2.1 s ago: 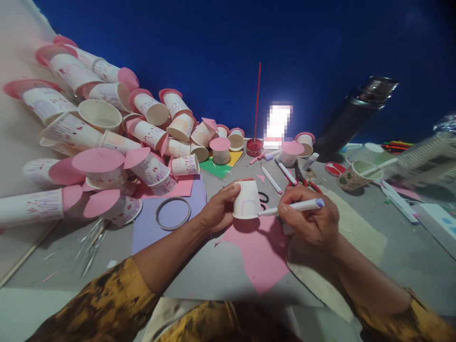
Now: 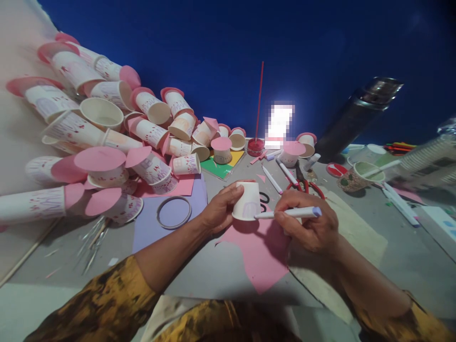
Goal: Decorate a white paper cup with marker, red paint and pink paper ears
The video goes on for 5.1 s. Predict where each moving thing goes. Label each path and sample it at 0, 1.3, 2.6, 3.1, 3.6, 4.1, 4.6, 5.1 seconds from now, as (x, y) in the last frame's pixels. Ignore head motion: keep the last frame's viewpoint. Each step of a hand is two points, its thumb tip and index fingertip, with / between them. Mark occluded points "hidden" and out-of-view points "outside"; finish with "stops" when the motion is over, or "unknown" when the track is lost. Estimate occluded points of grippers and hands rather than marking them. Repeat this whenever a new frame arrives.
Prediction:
white marker with purple end: (289, 213) (305, 190) (286, 200) (288, 201) (283, 205) (285, 204) (283, 207) (281, 211)
left hand: (247, 187)/(254, 184) (240, 180)/(251, 180) (243, 182)/(252, 183) (243, 182)/(252, 183) (247, 185)/(253, 182) (247, 186)/(252, 183) stops
right hand: (278, 209)/(277, 216) (295, 187)/(294, 190) (275, 198)/(274, 201) (278, 199)/(277, 203) (275, 202)/(272, 206) (274, 202)/(271, 207) (273, 204)/(270, 211) (272, 208)/(269, 214)

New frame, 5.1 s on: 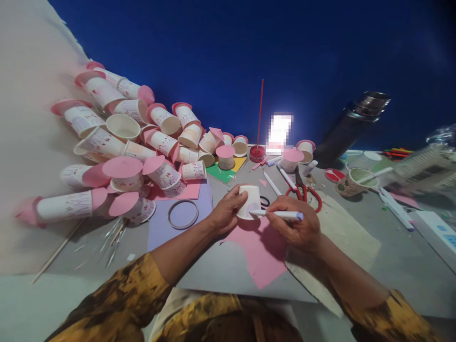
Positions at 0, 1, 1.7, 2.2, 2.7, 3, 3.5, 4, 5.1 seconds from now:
white paper cup with purple drawing: (249, 202) (246, 199) (244, 193) (244, 192) (248, 191) (248, 191) (249, 190) (254, 195) (246, 189)
white marker with purple end: (277, 214) (285, 188) (273, 196) (271, 199) stops
left hand: (251, 193)/(253, 189) (243, 184)/(254, 189) (238, 181)/(250, 185) (238, 181)/(249, 186) (252, 195)/(248, 181) (253, 194)/(249, 182) (252, 193)/(247, 179) (258, 209)/(253, 181) (249, 200)/(243, 175)
right hand: (270, 211)/(268, 216) (278, 191)/(276, 184) (267, 202)/(266, 192) (268, 199)/(266, 192) (268, 201)/(267, 194) (268, 203)/(267, 198) (268, 203)/(267, 200) (259, 214)/(260, 177) (286, 184)/(284, 186)

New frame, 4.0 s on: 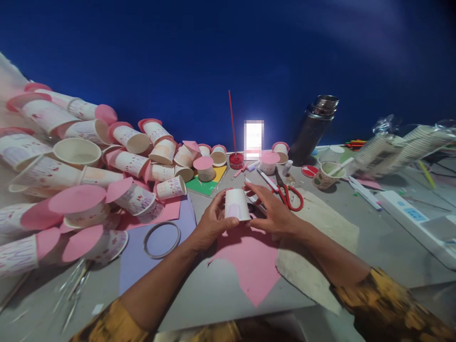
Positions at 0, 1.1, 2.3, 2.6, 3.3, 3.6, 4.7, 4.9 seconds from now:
white paper cup with purple drawing: (237, 205) (229, 200) (223, 191) (228, 194) (229, 199) stops
white marker with pink end: (249, 182) (249, 182) (266, 176) (273, 177) (259, 190) (268, 186) (262, 184) (262, 189)
left hand: (241, 219)/(234, 191) (234, 211)/(224, 185) (231, 202)/(213, 182) (232, 209)/(220, 181) (227, 215)/(225, 185) (229, 214)/(225, 186) (233, 213)/(225, 186) (237, 213)/(227, 187)
right hand: (246, 223)/(241, 185) (268, 187)/(267, 190) (267, 181)/(265, 181) (283, 173)/(282, 170) (269, 180)/(264, 184) (270, 177)/(271, 181) (261, 191)/(260, 176) (261, 190)/(260, 180)

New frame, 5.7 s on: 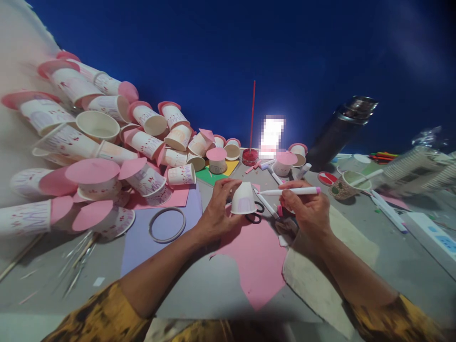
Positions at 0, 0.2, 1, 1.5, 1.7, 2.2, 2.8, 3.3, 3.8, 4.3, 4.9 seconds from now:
white paper cup with purple drawing: (244, 199) (248, 201) (250, 205) (250, 205) (250, 206) (250, 205) (251, 207) (251, 204) (250, 201) (251, 205) (252, 207)
white marker with pink end: (289, 191) (290, 196) (286, 197) (285, 197) (286, 197) (285, 200) (287, 197) (291, 184) (303, 185) (293, 197) (288, 198)
left hand: (246, 213)/(244, 185) (244, 216)/(244, 186) (238, 221)/(250, 190) (239, 222)/(250, 191) (240, 222)/(250, 191) (239, 221)/(249, 191) (240, 223)/(251, 192) (241, 221)/(248, 189) (245, 215)/(246, 187) (241, 220)/(250, 191) (244, 222)/(251, 192)
right hand: (280, 190)/(280, 189) (280, 195)/(279, 193) (277, 196)/(274, 195) (276, 196)/(274, 196) (276, 195)/(274, 196) (277, 198)/(274, 201) (278, 196)/(275, 198) (283, 187)/(279, 181) (292, 180)/(290, 184) (282, 197)/(281, 197) (279, 198)/(277, 200)

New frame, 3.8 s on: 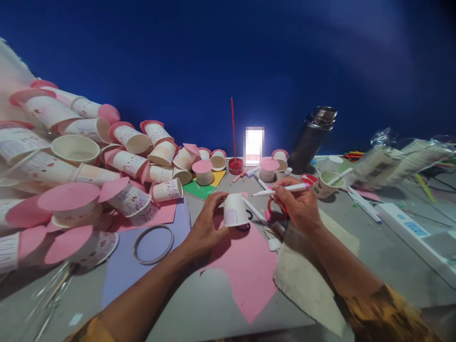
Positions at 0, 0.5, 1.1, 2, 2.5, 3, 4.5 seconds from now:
white marker with pink end: (281, 190) (273, 202) (269, 204) (268, 205) (270, 202) (272, 201) (266, 211)
left hand: (232, 225)/(231, 197) (229, 231)/(235, 200) (232, 232)/(236, 202) (231, 232)/(237, 201) (231, 232)/(235, 201) (226, 232)/(233, 200) (226, 231)/(233, 201)
right hand: (271, 186)/(271, 190) (264, 203)/(263, 203) (261, 204)/(259, 207) (261, 204)/(260, 207) (263, 201)/(262, 206) (264, 200)/(263, 204) (255, 210)/(254, 213)

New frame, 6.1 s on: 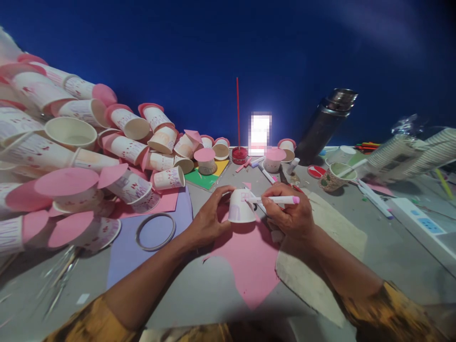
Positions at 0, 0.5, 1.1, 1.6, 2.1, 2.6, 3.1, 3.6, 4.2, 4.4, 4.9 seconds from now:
white paper cup with purple drawing: (242, 206) (241, 203) (249, 201) (247, 190) (235, 191) (237, 204) (239, 199) (241, 189) (245, 219) (247, 224) (234, 201)
white marker with pink end: (274, 199) (290, 184) (273, 184) (271, 192) (263, 193) (272, 199) (283, 187) (275, 191) (268, 197) (267, 197) (273, 208)
left hand: (230, 222)/(237, 192) (233, 222)/(236, 190) (244, 224)/(229, 193) (246, 224)/(230, 181) (234, 214)/(222, 177) (238, 222)/(238, 189) (241, 218)/(231, 187) (244, 214)/(224, 190) (242, 243)/(251, 195) (245, 246)/(253, 200) (238, 214)/(231, 187)
right hand: (264, 197)/(264, 203) (277, 183)/(273, 179) (268, 190)/(262, 189) (255, 192)/(261, 190) (253, 193)/(258, 189) (262, 200)/(259, 198) (272, 188)/(269, 184) (257, 193)/(267, 185) (257, 206)/(258, 196) (256, 201)/(258, 195) (260, 209)/(257, 210)

